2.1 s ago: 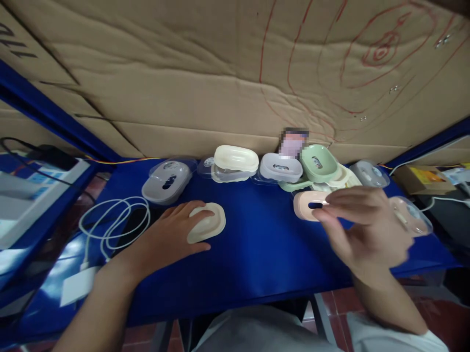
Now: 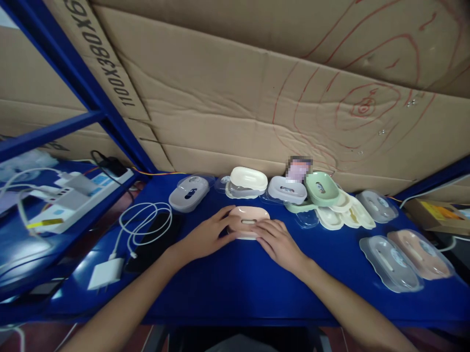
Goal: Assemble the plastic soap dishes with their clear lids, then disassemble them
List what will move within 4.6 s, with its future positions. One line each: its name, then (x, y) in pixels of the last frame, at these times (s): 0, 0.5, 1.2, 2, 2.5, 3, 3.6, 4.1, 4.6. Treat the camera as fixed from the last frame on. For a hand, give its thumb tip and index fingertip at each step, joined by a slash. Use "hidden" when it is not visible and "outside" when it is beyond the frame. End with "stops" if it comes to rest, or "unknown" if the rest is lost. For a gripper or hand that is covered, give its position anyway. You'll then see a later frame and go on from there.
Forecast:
pink soap dish: (248, 221) (249, 223) (249, 224) (251, 227) (250, 223) (252, 223) (438, 277) (434, 284) (415, 267)
clear plastic lid: (223, 183) (222, 184) (220, 186) (249, 222) (250, 220) (252, 220) (441, 274) (436, 280) (416, 264)
left hand: (236, 232)/(241, 218) (227, 197)/(232, 179) (219, 188)/(217, 182) (243, 234)/(252, 224) (243, 242)/(249, 216) (245, 239)/(254, 217) (225, 209)/(226, 197) (226, 212)/(227, 205) (203, 196)/(190, 188)
right hand: (260, 239)/(250, 229) (260, 240)/(251, 234) (260, 241)/(252, 232) (260, 240)/(256, 218) (264, 237)/(256, 220) (261, 241)/(260, 213) (402, 284)/(462, 279) (407, 290)/(456, 290) (391, 268)/(425, 250)

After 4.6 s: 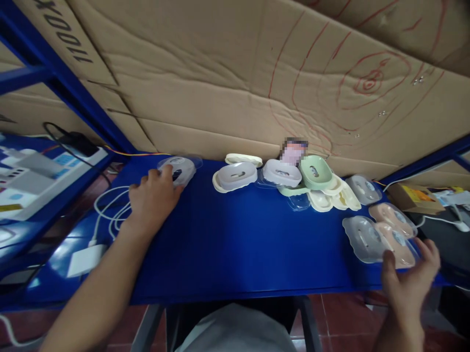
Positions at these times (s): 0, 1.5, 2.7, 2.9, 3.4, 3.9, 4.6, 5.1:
lavender soap dish: (236, 175) (243, 184) (249, 207) (247, 206) (242, 209) (242, 207) (243, 208) (243, 216)
cream soap dish base: (219, 185) (234, 203) (237, 222) (244, 222) (241, 225) hidden hidden hidden
clear plastic lid: (184, 164) (215, 174) (215, 174) (215, 174) (215, 174) (214, 175) (214, 177) (242, 210)
lavender soap dish: (177, 174) (206, 180) (206, 180) (206, 180) (206, 180) (206, 180) (206, 180) (181, 229)
left hand: (191, 180)/(175, 170) (228, 209)/(231, 203) (230, 224)/(237, 206) (229, 222)/(234, 204) (231, 224)/(234, 206) (222, 202)/(229, 191) (208, 183)/(208, 173) (237, 218)/(245, 209)
right hand: (372, 244)/(404, 228) (261, 223)/(253, 210) (264, 221)/(258, 211) (261, 222)/(255, 214) (255, 228)/(243, 220) (254, 227)/(246, 217) (254, 228)/(248, 218) (256, 227)/(258, 201)

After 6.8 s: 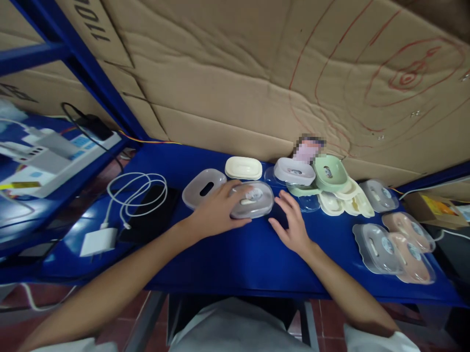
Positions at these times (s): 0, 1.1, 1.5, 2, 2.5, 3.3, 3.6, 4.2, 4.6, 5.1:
lavender soap dish: (251, 201) (182, 163) stops
clear plastic lid: (252, 197) (182, 158) stops
lavender soap dish: (205, 189) (205, 189) (205, 189) (222, 194) (256, 202) (258, 203) (255, 204) stops
cream soap dish base: (243, 168) (243, 168) (247, 184) (260, 207) (263, 218) (258, 219) (256, 219) hidden hidden hidden
left hand: (246, 216)/(250, 188) (229, 191)/(231, 173) (233, 200)/(244, 196) (222, 207)/(229, 202) (253, 219)/(260, 212) (246, 220)/(256, 208) stops
right hand: (270, 220)/(274, 199) (265, 221)/(259, 212) (266, 223)/(259, 211) (264, 225)/(263, 204) (283, 206)/(283, 192) (268, 225)/(264, 208) (269, 224)/(261, 212) (289, 198)/(284, 184) (286, 195)/(284, 180) (288, 194)/(284, 182)

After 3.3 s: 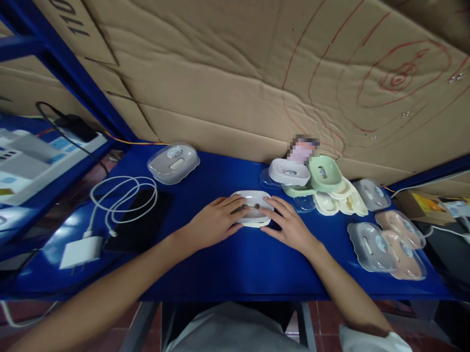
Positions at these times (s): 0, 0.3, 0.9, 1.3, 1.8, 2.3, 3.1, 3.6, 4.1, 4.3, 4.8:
lavender soap dish: (252, 206) (249, 208) (247, 211) (246, 212) (247, 210) (248, 213) (245, 207) (237, 207) (204, 181) stops
clear plastic lid: (270, 178) (270, 178) (270, 178) (272, 179) (271, 183) (249, 208) (246, 204) (240, 203) (205, 176) stops
pale lilac soap dish: (289, 172) (289, 172) (289, 172) (289, 172) (282, 172) (247, 167) stops
clear plastic lid: hidden hidden hidden hidden hidden (261, 186) (261, 186) (261, 186) (250, 194) (250, 194) (247, 201)
left hand: (240, 224)/(251, 211) (240, 222)/(251, 210) (238, 224)/(250, 210) (237, 223)/(251, 210) (238, 222)/(250, 210) (238, 226)/(236, 214) (230, 218)/(238, 206) (226, 217)/(231, 199) (222, 202)/(232, 188) (235, 219)/(250, 209) (240, 222)/(251, 215)
right hand: (264, 228)/(259, 211) (264, 226)/(256, 214) (284, 200)/(279, 186) (281, 197)/(279, 181) (283, 195)/(279, 183) (260, 223)/(249, 217) (255, 225)/(251, 201) (256, 221)/(256, 196) (266, 214)/(259, 201) (284, 198)/(286, 183) (308, 201)/(311, 205)

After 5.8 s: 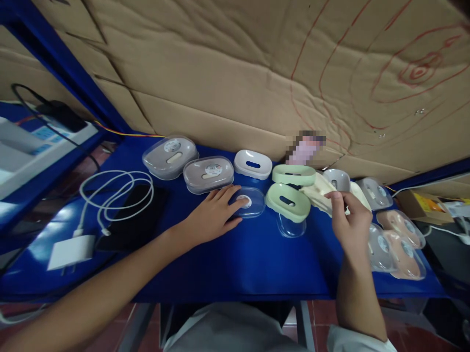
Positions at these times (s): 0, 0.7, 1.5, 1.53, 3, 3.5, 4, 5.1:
clear plastic lid: (246, 201) (245, 201) (241, 191) (241, 191) (238, 189) (255, 204) (258, 200) (249, 208)
green soap dish: (288, 202) (288, 202) (282, 204) (278, 205) (259, 222) (255, 209) (258, 206) (249, 213)
cream soap dish base: (320, 194) (240, 233) (248, 218) (250, 219) hidden hidden hidden hidden
left hand: (237, 215)/(247, 202) (246, 216)/(245, 195) (244, 230)/(238, 228) (244, 235)/(239, 233) (228, 203)/(239, 189) (245, 220)/(252, 211) (243, 215)/(255, 206) (247, 228)/(256, 203)
right hand: (333, 196)/(326, 198) (247, 253)/(249, 251) (279, 219)/(277, 209) (277, 220)/(274, 210) (265, 242)/(250, 233) (263, 224)/(261, 202) (263, 222)/(264, 196) (256, 228)/(258, 201)

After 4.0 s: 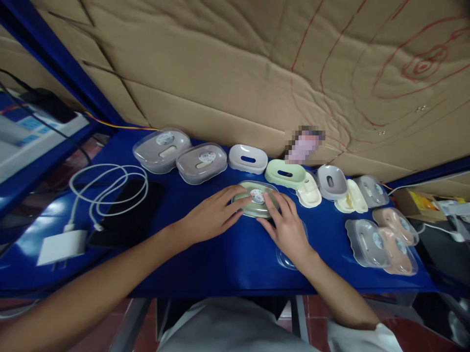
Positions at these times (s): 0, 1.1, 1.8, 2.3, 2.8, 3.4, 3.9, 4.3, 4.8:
clear plastic lid: (255, 197) (246, 204) (246, 203) (222, 189) (209, 188) stops
green soap dish: (255, 202) (246, 209) (246, 208) (221, 193) (209, 192) stops
green soap dish: (285, 173) (285, 173) (285, 173) (280, 172) (255, 205) (255, 208) (257, 183) (260, 206) (256, 205)
cream soap dish base: (308, 191) (308, 191) (308, 191) (308, 191) (308, 191) (304, 188) (276, 207) (266, 223) (260, 222)
left hand: (240, 212)/(252, 202) (243, 225)/(253, 199) (243, 223)/(254, 198) (221, 204)/(226, 187) (245, 227)/(258, 215) (245, 226)/(250, 221) (240, 204)/(246, 194) (252, 228)/(255, 224) (245, 227)/(252, 224)
right hand: (260, 218)/(262, 192) (253, 225)/(255, 198) (257, 223)/(257, 197) (273, 201)/(277, 177) (272, 217)/(269, 210) (304, 200)/(305, 199) (290, 219)/(287, 218) (289, 214)/(282, 212) (282, 213)/(276, 196)

